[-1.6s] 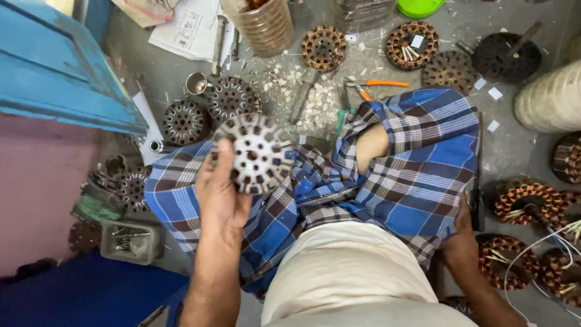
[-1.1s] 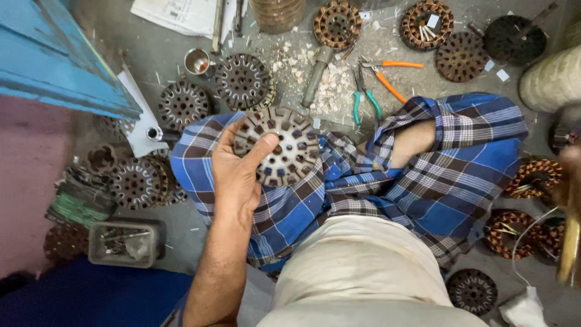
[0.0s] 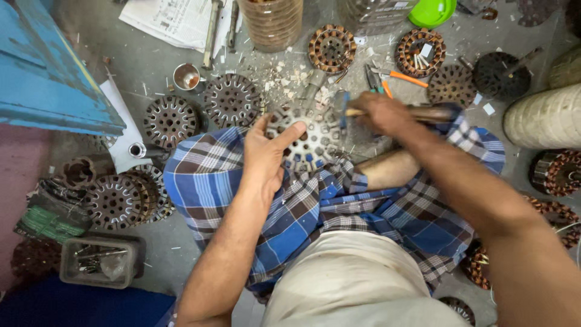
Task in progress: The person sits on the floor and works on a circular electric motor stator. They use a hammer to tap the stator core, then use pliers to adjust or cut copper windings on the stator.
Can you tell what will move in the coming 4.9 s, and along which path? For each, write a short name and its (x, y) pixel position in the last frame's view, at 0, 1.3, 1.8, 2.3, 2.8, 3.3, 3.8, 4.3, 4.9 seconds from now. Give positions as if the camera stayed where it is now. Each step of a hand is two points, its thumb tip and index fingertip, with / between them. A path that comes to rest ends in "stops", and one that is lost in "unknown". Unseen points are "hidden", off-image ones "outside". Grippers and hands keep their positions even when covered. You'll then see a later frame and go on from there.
bare slotted steel stator core: (303, 136) (321, 125) (318, 119) (314, 116) stops
blue-headed hammer with light wooden handle: (390, 112) (352, 119) stops
rusty hammer with dark brown handle: hidden hidden (515, 113) (354, 95) (347, 97) (349, 98) (349, 91) (347, 101) (345, 100)
left hand: (303, 126)/(290, 110) (322, 109)/(310, 102) (317, 109)/(301, 101) (311, 104)/(295, 94) (312, 101)/(296, 93) stops
right hand: (360, 118)/(351, 106) (493, 198)/(487, 198) (497, 143)/(501, 130) (365, 108)/(356, 84) (361, 113)/(350, 89) (363, 111)/(350, 90) (363, 107)/(348, 84) (368, 113)/(351, 91) (363, 113)/(346, 91)

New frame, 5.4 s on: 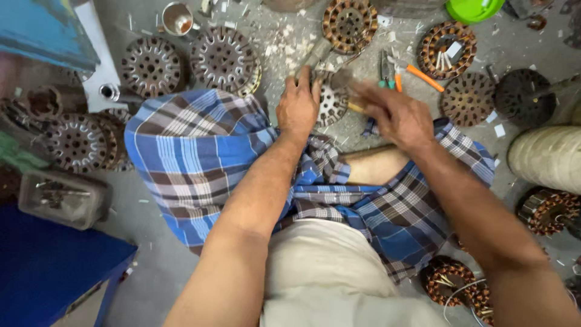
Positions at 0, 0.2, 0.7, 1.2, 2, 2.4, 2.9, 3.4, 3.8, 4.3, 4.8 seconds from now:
bare slotted steel stator core: (322, 97) (325, 100) (322, 88) (315, 85) (318, 85) (318, 86) (320, 84) (322, 89) (330, 83) stops
rusty hammer with dark brown handle: (365, 94) (384, 76) (380, 84) (372, 92) (358, 103) (374, 88) (363, 95) (377, 91) (379, 89) (366, 96) (367, 94)
left hand: (320, 81)/(307, 66) (317, 84)/(304, 77) (308, 86)/(301, 78) (301, 85)/(295, 80) (305, 87)/(296, 81) (304, 85)/(296, 79) (305, 85)/(294, 80) (309, 84)/(305, 82) (314, 87)/(311, 85) stops
right hand: (370, 108)/(369, 82) (383, 96)/(393, 68) (382, 103)/(390, 74) (377, 109)/(380, 81) (370, 118)/(360, 89) (369, 109)/(367, 81) (367, 112)/(365, 85) (381, 108)/(385, 79) (381, 108)/(386, 77) (371, 115)/(370, 88) (371, 111)/(369, 85)

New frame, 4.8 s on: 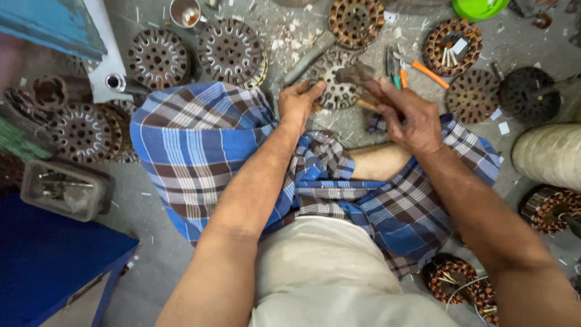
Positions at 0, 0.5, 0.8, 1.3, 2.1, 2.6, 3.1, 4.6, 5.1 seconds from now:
bare slotted steel stator core: (334, 80) (337, 78) (339, 78) (342, 78) (340, 81) (368, 98) (360, 126) (328, 72) (321, 73)
rusty hammer with dark brown handle: (374, 88) (370, 89) (377, 85) (375, 87) (399, 89) (424, 91) (422, 97) stops
left hand: (322, 85)/(318, 85) (325, 82)/(319, 81) (325, 83)/(319, 84) (326, 84)/(322, 88) (325, 83)/(323, 84) (345, 101)/(337, 89) (336, 128)/(333, 108) (300, 81)/(307, 68) (305, 82)/(303, 71)
right hand: (377, 106)/(376, 79) (370, 109)/(366, 86) (373, 106)/(372, 78) (378, 106)/(377, 76) (401, 111)/(404, 83) (412, 102)/(421, 73) (389, 124)/(391, 102) (352, 89)/(358, 71) (343, 86)/(347, 82)

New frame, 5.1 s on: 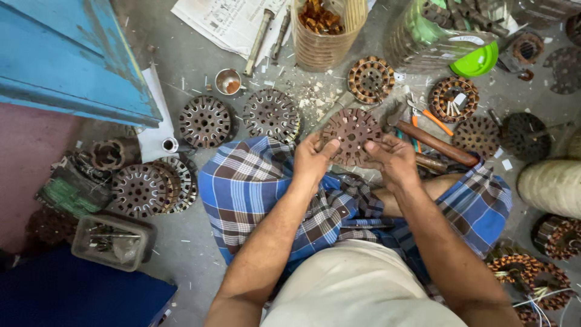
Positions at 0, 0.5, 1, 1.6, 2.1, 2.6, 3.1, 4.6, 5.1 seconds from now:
bare slotted steel stator core: (351, 136) (330, 93) (308, 93) stops
copper-wound stator: (370, 79) (370, 79) (367, 79) (340, 147) (349, 116) (340, 104) (332, 104) (317, 102) (317, 103)
left hand: (335, 143)/(331, 132) (327, 134)/(312, 125) (331, 132)/(324, 121) (335, 138)/(333, 128) (330, 120)/(342, 103) (327, 116)/(322, 90) (330, 121)/(309, 93) (315, 113)/(301, 96) (321, 113)/(302, 94)
right hand: (369, 144)/(370, 139) (341, 107)/(342, 99) (369, 108)/(361, 51) (385, 141)/(392, 116) (409, 134)/(422, 132) (412, 127)/(420, 123) (347, 143)/(358, 141) (426, 108)/(427, 101) (428, 120)/(435, 121)

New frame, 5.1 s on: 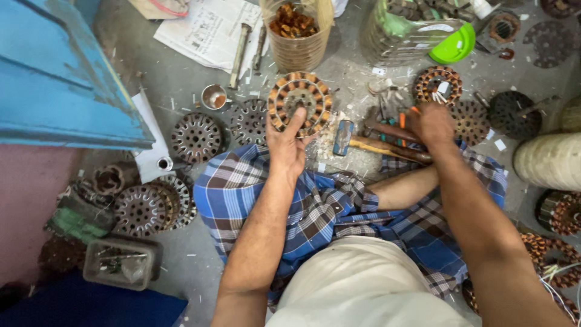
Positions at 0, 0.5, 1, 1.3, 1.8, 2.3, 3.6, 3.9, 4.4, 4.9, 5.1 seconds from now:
copper-wound stator: (300, 104) (310, 110) (312, 115) (314, 119) (322, 124) (336, 134) (336, 142) (336, 142) (334, 138) (334, 136) (339, 139)
orange-handled cutting pliers: (405, 111) (384, 165) (354, 200) (369, 179) (369, 179) (374, 184) (367, 194) (367, 197) (372, 194) (377, 198) (375, 194)
left hand: (302, 113)/(283, 97) (310, 122)/(293, 100) (308, 126)/(296, 102) (309, 127)/(305, 108) (317, 132)/(311, 110) (330, 139)/(325, 115) (332, 142)/(326, 118) (332, 141)/(328, 119) (330, 138)/(324, 115) (329, 137)/(326, 118) (334, 140)/(328, 119)
right hand: (413, 111)/(420, 110) (394, 163)/(384, 175) (359, 215)/(342, 206) (372, 190)/(354, 190) (374, 188)/(359, 191) (378, 193)/(371, 204) (356, 223)/(361, 215) (353, 224)/(362, 217) (367, 209)/(355, 203) (373, 212)/(361, 206) (373, 207)/(360, 203)

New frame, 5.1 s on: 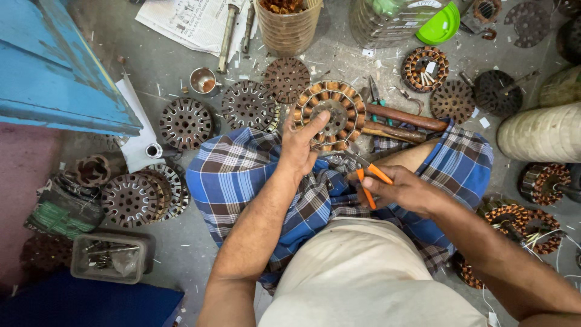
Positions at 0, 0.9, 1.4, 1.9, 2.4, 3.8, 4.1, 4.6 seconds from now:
copper-wound stator: (330, 115) (326, 105) (328, 112) (335, 119) (339, 124) (334, 120) (331, 118) (341, 121)
orange-handled cutting pliers: (366, 170) (381, 164) (371, 170) (372, 171) (374, 178) (378, 176) (377, 180) (371, 171)
left hand: (325, 115)/(318, 96) (314, 115)/(328, 104) (327, 124)/(327, 108) (331, 129)/(329, 111) (337, 135)/(336, 114) (332, 132)/(331, 113) (328, 130)/(330, 111) (331, 129)/(337, 113)
right hand: (364, 182)/(352, 180) (377, 176)/(362, 166) (373, 178)/(355, 181) (376, 178)/(359, 182) (371, 184)/(355, 182) (375, 188)/(369, 192) (376, 190)/(376, 201) (364, 182)/(355, 175)

